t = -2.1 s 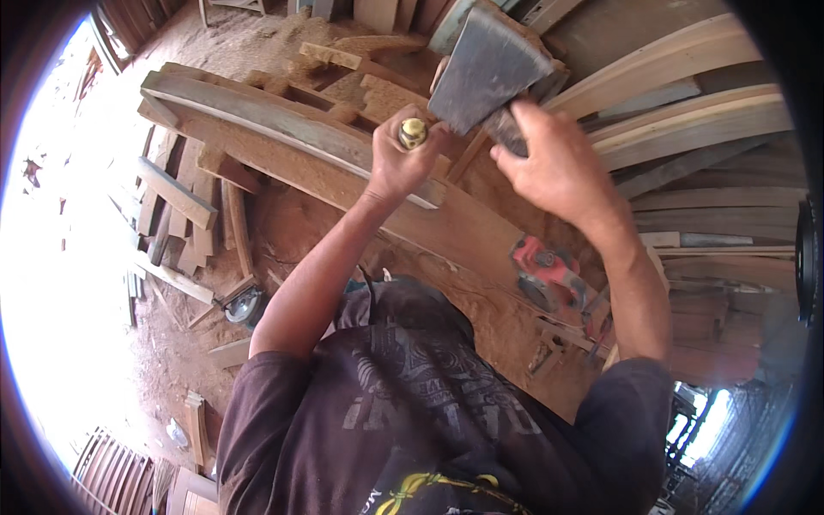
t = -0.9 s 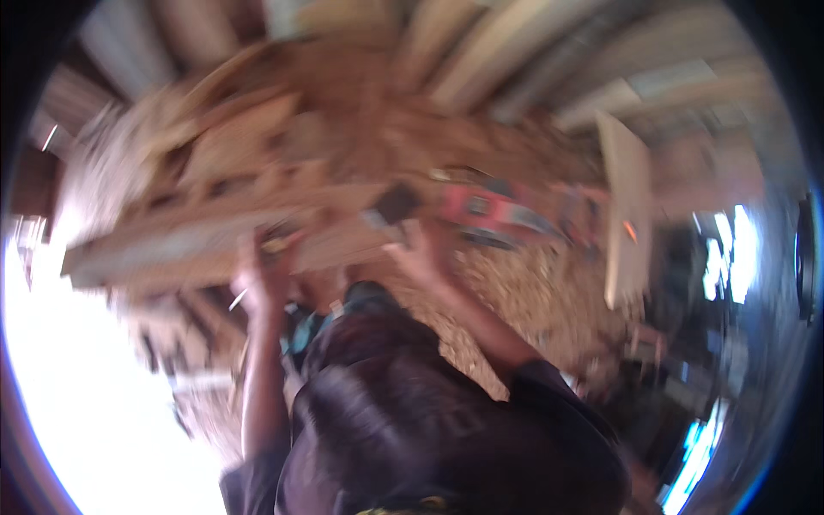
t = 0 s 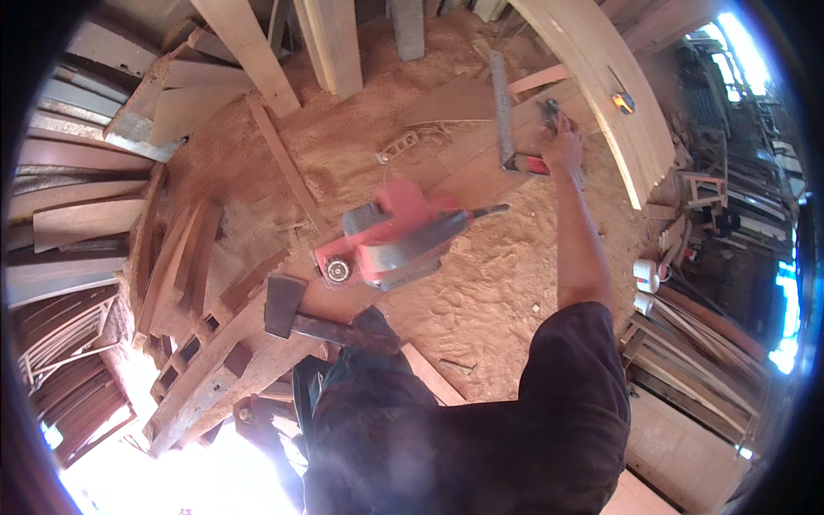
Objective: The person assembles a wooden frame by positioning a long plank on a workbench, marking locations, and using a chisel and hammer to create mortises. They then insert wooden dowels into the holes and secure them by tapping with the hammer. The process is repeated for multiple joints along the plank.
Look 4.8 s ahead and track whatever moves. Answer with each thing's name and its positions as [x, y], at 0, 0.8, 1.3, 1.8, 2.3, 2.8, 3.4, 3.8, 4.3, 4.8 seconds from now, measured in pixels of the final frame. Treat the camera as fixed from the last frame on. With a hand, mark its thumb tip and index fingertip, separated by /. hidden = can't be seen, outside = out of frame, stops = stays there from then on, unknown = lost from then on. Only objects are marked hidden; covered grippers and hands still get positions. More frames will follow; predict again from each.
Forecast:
screwdriver with yellow and black handle: [245, 415] [263, 388] [253, 413] [245, 423] [239, 409] [232, 408] [205, 407] [211, 402] stops
dark metal pliers: [551, 115] [497, 203] [308, 372] [303, 390] [289, 383] [282, 381] [281, 364] [279, 358] [279, 364] [278, 357]
left hand: [253, 396]/[252, 400] [287, 371]/[264, 346] [272, 423]/[271, 414] [260, 426]/[259, 420] [251, 405]/[252, 399] [238, 399]/[237, 397] [214, 399]/[198, 389] [223, 401]/[200, 382] stops
right hand: [544, 125]/[559, 111] [462, 241]/[448, 216] [277, 427]/[270, 395] [268, 418]/[269, 408] [257, 396]/[260, 398] [244, 393]/[250, 400] [239, 384]/[249, 398] [241, 386]/[251, 391] [240, 380]/[243, 389] [234, 377]/[246, 394]

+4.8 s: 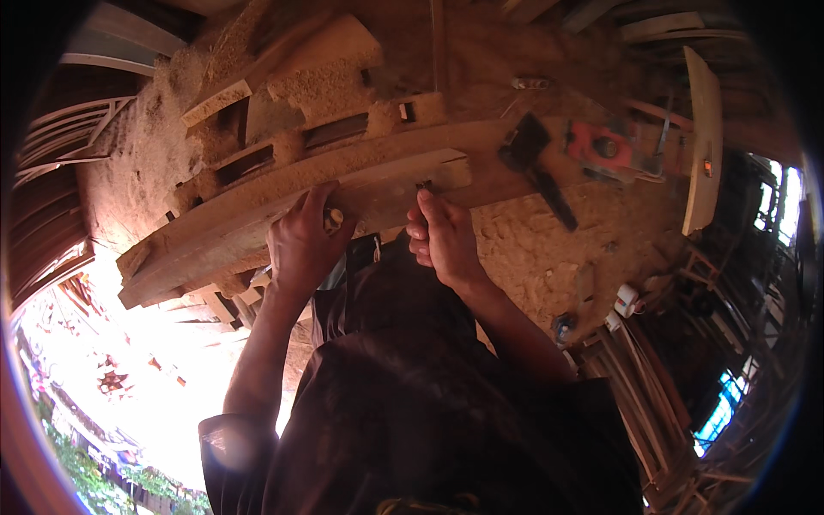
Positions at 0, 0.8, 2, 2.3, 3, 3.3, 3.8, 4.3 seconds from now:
screwdriver with yellow and black handle: [333, 219] [324, 223] [485, 244] [468, 240] [428, 208] stops
dark metal pliers: [425, 196] [430, 197] [503, 211] [508, 224] [411, 202] stops
left hand: [354, 218]/[333, 185] [347, 221]/[332, 187] [491, 230]/[469, 200] [490, 223]/[482, 221] [448, 188]/[438, 196] stops
right hand: [422, 188]/[413, 218] [412, 198]/[415, 224] [508, 219]/[504, 215] [513, 228]/[509, 230] [453, 172]/[475, 155] [454, 164]/[477, 148] [449, 168]/[471, 151] [436, 161]/[474, 162]

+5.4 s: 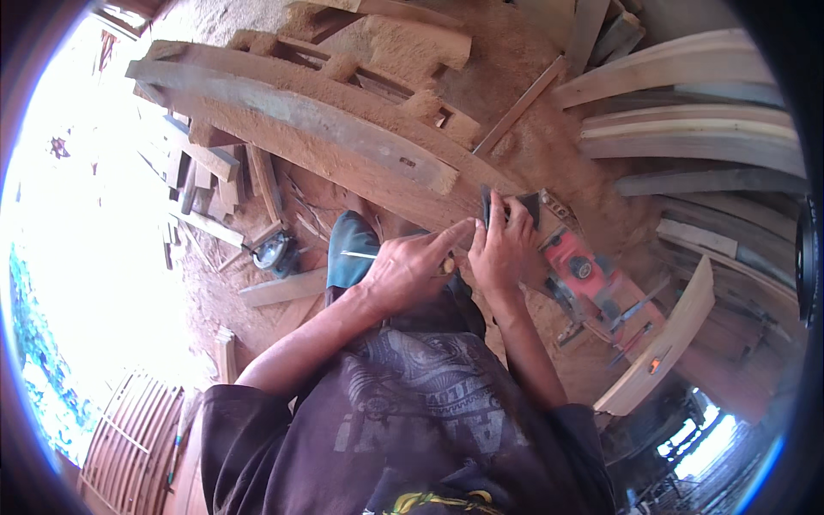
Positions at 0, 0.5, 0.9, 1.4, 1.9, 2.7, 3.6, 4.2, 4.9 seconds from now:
hatchet with dark wooden handle: [525, 211] [520, 209] [532, 265] [545, 326] [529, 326] [591, 173] [540, 298] [573, 292] [703, 472]
screwdriver with yellow and black handle: [438, 264] [508, 277] [505, 253] [462, 82] [468, 100] [457, 143] [480, 287] [494, 265] [510, 224]
dark metal pliers: [487, 206] [487, 189] [487, 189] [487, 189] [487, 189] [487, 189] [487, 189] [487, 189] hidden
left hand: [454, 265]/[468, 217] [528, 276]/[536, 262] [519, 267]/[523, 242] [516, 116]/[495, 107] [521, 141]/[478, 131] [497, 190]/[469, 164] [511, 286]/[505, 272] [523, 254]/[500, 241] [520, 226]/[510, 207]
right hand: [479, 218]/[496, 187] [488, 260]/[517, 236] [490, 288]/[503, 285] [500, 298]/[508, 305] [480, 304]/[488, 311] [525, 223]/[562, 200] [492, 300]/[508, 295] [519, 294]/[539, 291] [711, 382]/[748, 366]

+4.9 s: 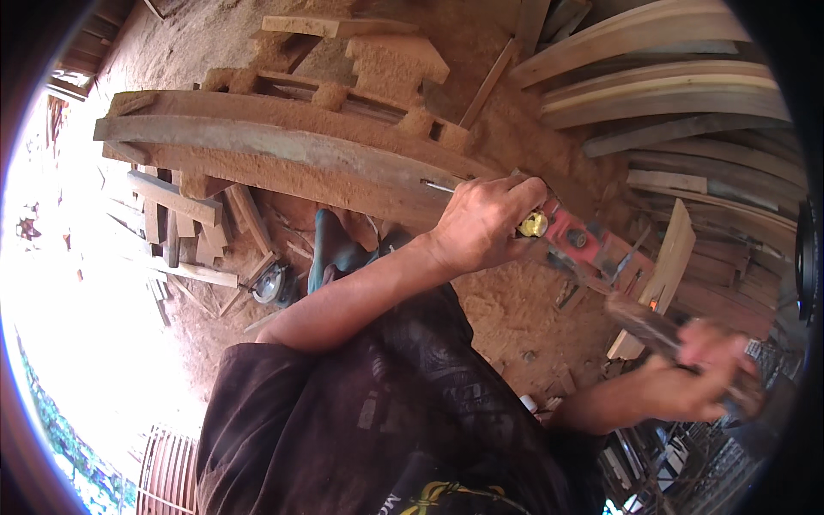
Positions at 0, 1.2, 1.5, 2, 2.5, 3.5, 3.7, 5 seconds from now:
hatchet with dark wooden handle: [715, 367] [524, 215] stops
screwdriver with yellow and black handle: [528, 223] [332, 204] [341, 249] [400, 214] [375, 215] [332, 175] [332, 184] [375, 235]
dark metal pliers: hidden [480, 189] [463, 185] [472, 205] [421, 235] [413, 207] [417, 200] [433, 245]
left hand: [535, 223]/[526, 209] [377, 163]/[357, 199] [373, 211]/[364, 239] [431, 214]/[423, 213] [412, 219]/[406, 221] [356, 176]/[353, 143] [352, 193]/[355, 143] [400, 228]/[393, 202]
right hand: [702, 309]/[726, 294] [483, 213]/[505, 190] [466, 189]/[469, 175] [480, 209]/[466, 201] [428, 228]/[394, 246] [426, 203]/[389, 217] [422, 199]/[392, 216] [431, 249]/[434, 248]

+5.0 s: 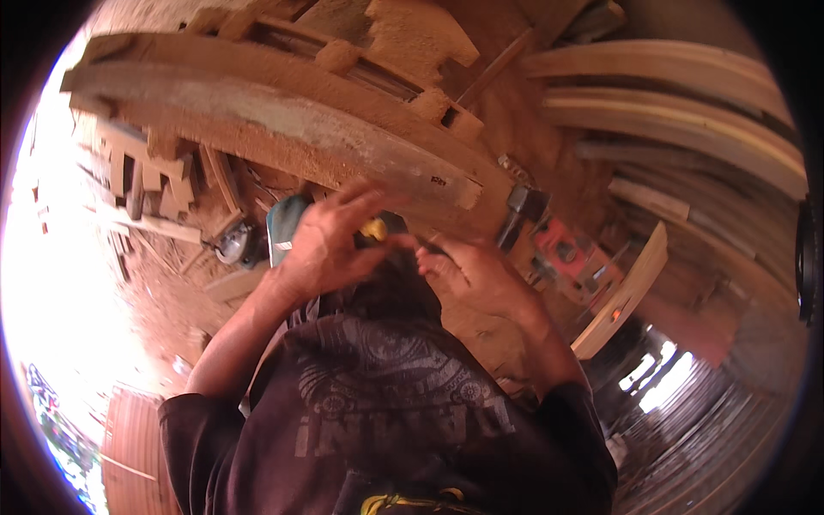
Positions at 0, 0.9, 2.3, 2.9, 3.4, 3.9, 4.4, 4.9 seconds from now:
screwdriver with yellow and black handle: [372, 232] [430, 198] [431, 197] [384, 214] [313, 162] [309, 156] [305, 147] [307, 144]
dark metal pliers: [431, 247] [454, 183] [474, 190] [441, 205] [429, 202] [441, 187] [438, 196] [410, 218]
left hand: [401, 227]/[397, 198] [461, 196]/[440, 198] [460, 198]/[443, 188] [418, 206]/[411, 204] [338, 171]/[337, 109] [321, 166]/[334, 112] [321, 160]/[328, 108] [328, 160]/[337, 111]
right hand: [428, 252]/[429, 247] [471, 182]/[496, 180] [479, 193]/[493, 190] [442, 194]/[407, 213] [440, 192]/[400, 202] [429, 195]/[398, 221] [426, 196]/[393, 206] [390, 212]/[384, 221]

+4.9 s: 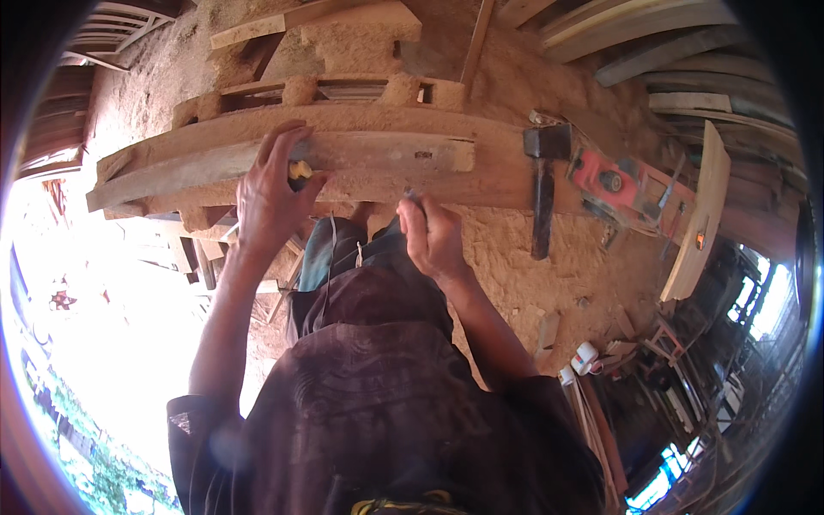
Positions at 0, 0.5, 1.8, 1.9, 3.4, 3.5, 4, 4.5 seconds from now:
hatchet with dark wooden handle: [546, 165] [546, 165] [531, 181] [435, 174] [376, 196] [348, 190] [561, 232] [548, 233]
screwdriver with yellow and black handle: [299, 173] [332, 241] hidden hidden hidden hidden [419, 230] [462, 219]
dark metal pliers: [413, 201] [430, 223] hidden hidden [479, 183] [479, 183] [479, 183] hidden
left hand: [324, 178]/[310, 135] [362, 233]/[353, 225] [239, 209]/[193, 166] [239, 218]/[196, 167] [251, 217]/[209, 160] [253, 218]/[213, 160] [457, 273]/[474, 252] [451, 227]/[471, 190]
right hand: [405, 203]/[405, 213] [427, 233]/[426, 226] [522, 208]/[517, 195] [424, 212]/[423, 206] [344, 227]/[360, 217] [338, 228]/[353, 214] [507, 233]/[520, 228] [504, 245]/[516, 244]

